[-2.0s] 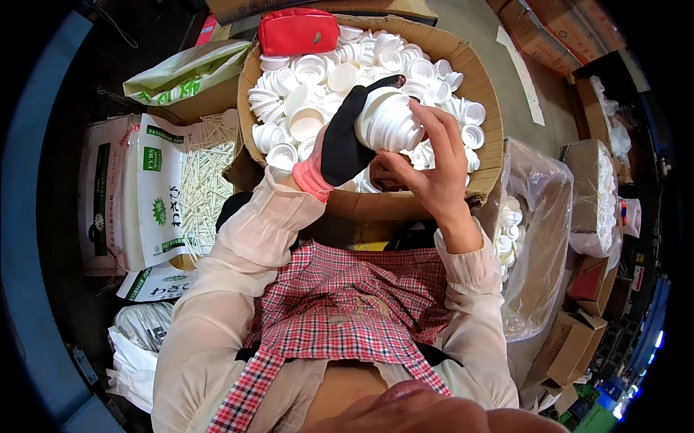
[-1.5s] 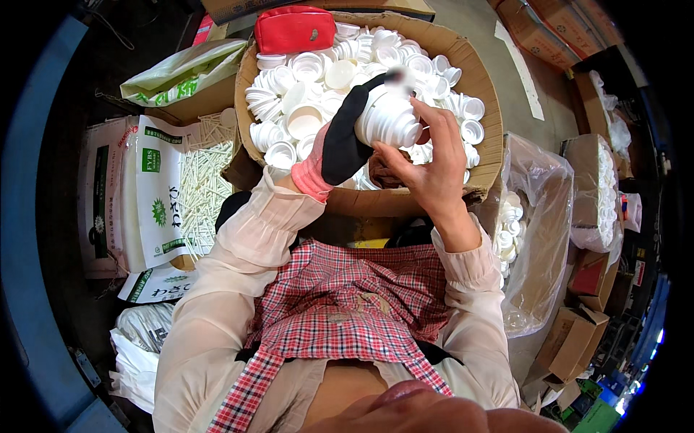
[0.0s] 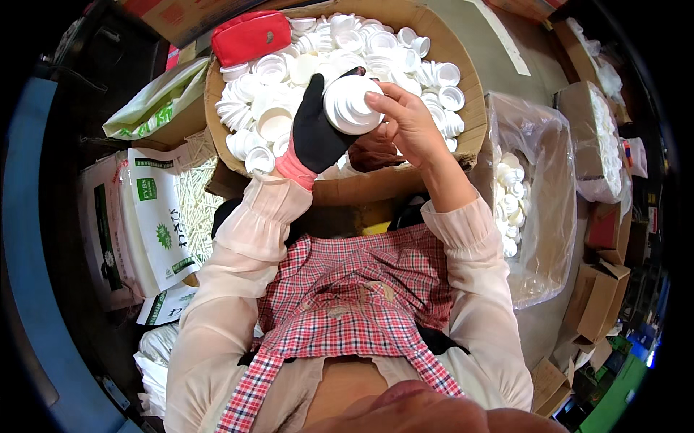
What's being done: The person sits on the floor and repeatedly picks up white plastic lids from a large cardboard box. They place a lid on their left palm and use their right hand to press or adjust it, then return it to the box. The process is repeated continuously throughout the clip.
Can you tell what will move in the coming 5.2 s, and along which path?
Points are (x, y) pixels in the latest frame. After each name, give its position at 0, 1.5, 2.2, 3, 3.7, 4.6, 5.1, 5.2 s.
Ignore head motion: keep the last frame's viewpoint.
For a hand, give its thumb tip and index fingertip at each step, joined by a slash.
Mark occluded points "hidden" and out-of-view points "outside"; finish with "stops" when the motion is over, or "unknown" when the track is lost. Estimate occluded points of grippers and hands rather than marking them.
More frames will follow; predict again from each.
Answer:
white shallow plastic cap: hidden (280, 81) (298, 90) (320, 99) (322, 108) (332, 106) (339, 115) (344, 116)
white ribbed plastic lid: hidden (451, 125) (363, 107) (352, 138) (338, 110) (343, 114) (355, 117) (359, 118)
left hand: (360, 108)/(364, 77) (284, 96)/(296, 66) (252, 85)/(294, 67) (287, 86)/(315, 85) (324, 106)/(334, 71) (348, 121)/(333, 74) (357, 128)/(349, 78) (366, 132)/(351, 81)
right hand: (370, 93)/(359, 88) (460, 117)/(460, 116) (380, 104)/(370, 96) (374, 153)/(346, 125) (349, 135)/(347, 86) (336, 137)/(345, 89) (395, 64)/(347, 87) (393, 64)/(353, 90)

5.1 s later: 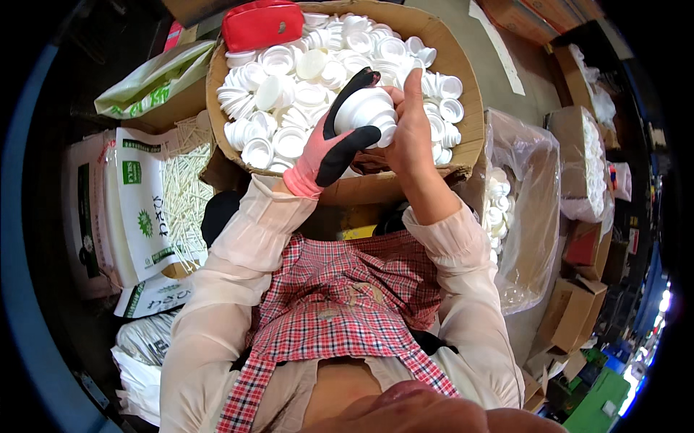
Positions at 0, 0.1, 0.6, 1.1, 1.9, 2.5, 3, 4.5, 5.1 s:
white shallow plastic cap: (356, 114) (360, 115) (465, 143) (488, 256) hidden hidden hidden hidden hidden
white ribbed plastic lid: (371, 118) (374, 119) (471, 151) (489, 258) hidden hidden hidden hidden hidden
white shallow plastic cap: hidden hidden hidden hidden hidden (325, 107) (330, 89) (338, 107) (337, 108)
white ribbed plastic lid: hidden hidden hidden hidden hidden hidden (431, 121) (353, 115) (353, 114)
left hand: (377, 129)/(371, 79) (383, 134)/(371, 82) (344, 106)/(353, 78) (270, 86)/(276, 78) (313, 107)/(302, 96) (286, 84)/(332, 87) (291, 71)/(346, 70) (314, 88)/(353, 74) (311, 91)/(353, 69)
right hand: (418, 72)/(364, 87) (415, 72)/(368, 91) (468, 170)/(478, 143) (485, 253)/(489, 261) (453, 133)/(452, 128) (368, 110)/(374, 89) (436, 114)/(440, 109) (358, 142)/(361, 105) (351, 146)/(370, 108)

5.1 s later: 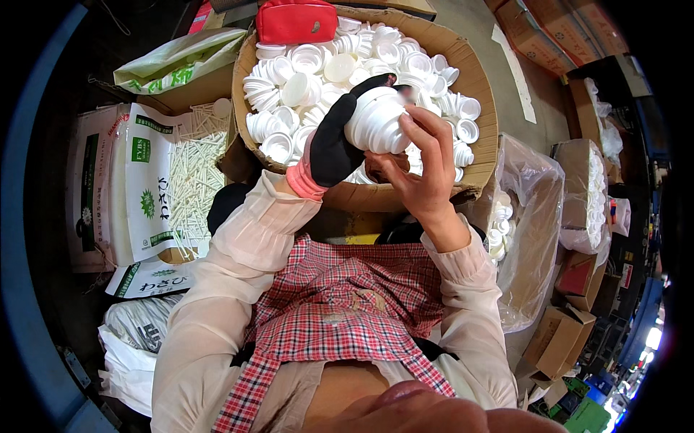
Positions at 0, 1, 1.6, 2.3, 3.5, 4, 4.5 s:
white shallow plastic cap: (369, 115) (370, 109) (498, 223) hidden hidden hidden hidden
white ribbed plastic lid: (384, 122) (380, 114) (499, 225) hidden hidden hidden hidden
white shallow plastic cap: hidden hidden hidden hidden (322, 92) (345, 105) (321, 84)
white ribbed plastic lid: hidden hidden hidden hidden (388, 120) (377, 140) (397, 126)
left hand: (348, 95)/(387, 80) (371, 112)/(381, 89) (335, 93)/(349, 85) (264, 70)/(268, 57) (296, 72)/(330, 73) (319, 70)/(353, 91) (275, 59)/(335, 47)
right hand: (376, 153)/(402, 119) (397, 115)/(394, 94) (500, 221)/(500, 230) (310, 101)/(304, 89) (381, 146)/(375, 110) (382, 158)/(361, 136) (393, 167)/(408, 102)

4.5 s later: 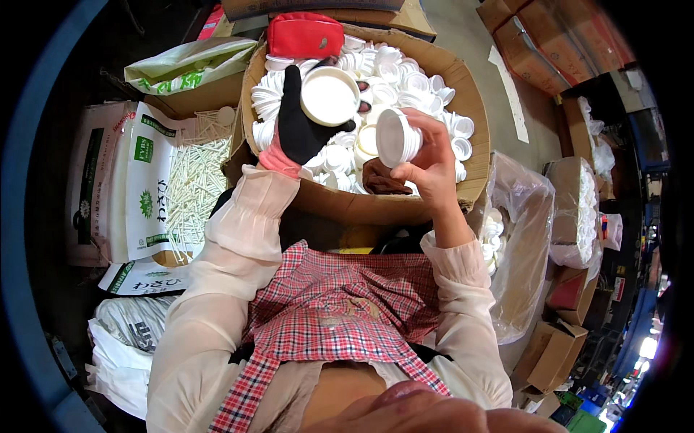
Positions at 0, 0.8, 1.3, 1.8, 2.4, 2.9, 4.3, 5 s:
white shallow plastic cap: (330, 96) (362, 123) (364, 122) (379, 137) (475, 242) hidden hidden hidden
white ribbed plastic lid: (398, 137) (375, 128) (377, 128) (392, 141) (476, 244) hidden hidden hidden
white shallow plastic cap: hidden hidden hidden hidden hidden hidden (328, 84) (351, 110)
white ribbed plastic lid: hidden hidden hidden hidden hidden hidden (367, 113) (385, 151)
left hand: (289, 69)/(344, 63) (360, 113)/(374, 88) (381, 137)/(383, 98) (377, 152)/(370, 118) (353, 120)/(365, 111) (334, 98)/(347, 93) (329, 102)/(336, 73) (319, 83)/(362, 86)
right hand: (393, 174)/(409, 116) (372, 153)/(386, 109) (380, 144)/(393, 104) (424, 103)/(388, 119) (481, 235)/(481, 241) (462, 158)/(463, 154) (353, 123)/(377, 112) (394, 178)/(383, 125)

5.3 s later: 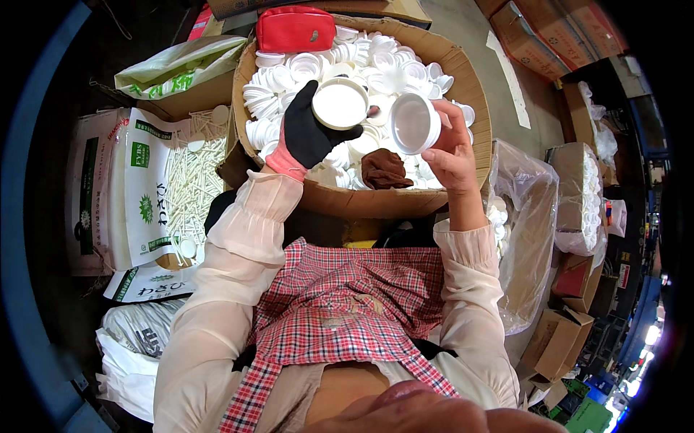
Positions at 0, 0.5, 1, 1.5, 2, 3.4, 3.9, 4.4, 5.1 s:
white shallow plastic cap: (340, 104) (353, 107) (340, 103) (340, 104) (353, 115) (361, 124) (362, 118) (481, 234) hidden
white ribbed plastic lid: (414, 122) (398, 122) (388, 120) (385, 129) (366, 121) (374, 128) (372, 123) (482, 236) hidden
white shallow plastic cap: hidden hidden hidden hidden hidden hidden hidden (402, 117) (377, 107)
left hand: (341, 105)/(360, 85) (350, 117)/(370, 94) (305, 88)/(346, 75) (306, 90)/(345, 72) (337, 108)/(363, 86) (379, 144)/(377, 92) (367, 155)/(372, 125) (347, 117)/(360, 106) (314, 89)/(325, 83)
right hand: (424, 158)/(429, 99) (413, 126)/(399, 102) (383, 150)/(389, 112) (385, 154)/(387, 128) (364, 155)/(374, 109) (394, 126)/(400, 93) (381, 115)/(374, 103) (482, 227)/(483, 236) (371, 121)/(389, 97)

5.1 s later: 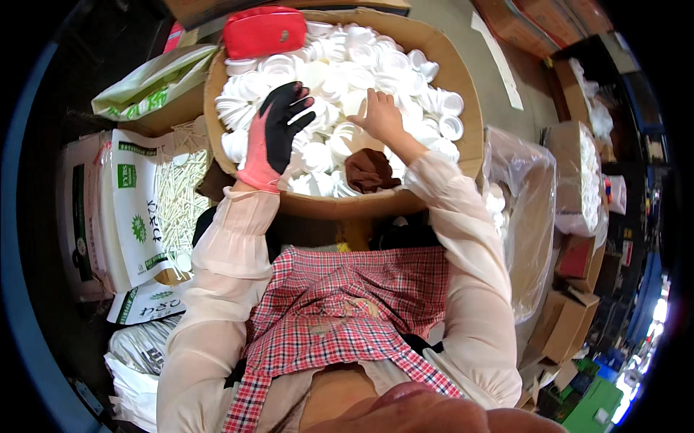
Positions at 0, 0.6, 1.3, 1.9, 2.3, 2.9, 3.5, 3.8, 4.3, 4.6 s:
white shallow plastic cap: (356, 105) (239, 112) (268, 124) (293, 113) (298, 117) (299, 140) (295, 140) (294, 140) (341, 146) (341, 143)
white ribbed plastic lid: hidden (365, 77) (363, 105) (399, 115) (396, 125) (338, 132) (337, 131) (337, 131) (364, 141) (360, 137)
left hand: (284, 95)/(296, 87) (224, 87)/(276, 68) (261, 106)/(308, 78) (254, 88)/(318, 79) (259, 84)/(324, 77) (339, 140)/(340, 97) (340, 141)/(338, 96) (344, 142)/(345, 98) (361, 159)/(349, 109) (361, 153)/(354, 106)
right hand: (353, 118)/(370, 91) (355, 80)/(359, 66) (390, 105)/(372, 87) (431, 124)/(402, 91) (431, 110)/(412, 97) (357, 160)/(333, 124) (351, 156)/(337, 120) (352, 160)/(338, 119) (385, 93)/(368, 122) (386, 89)/(351, 109)

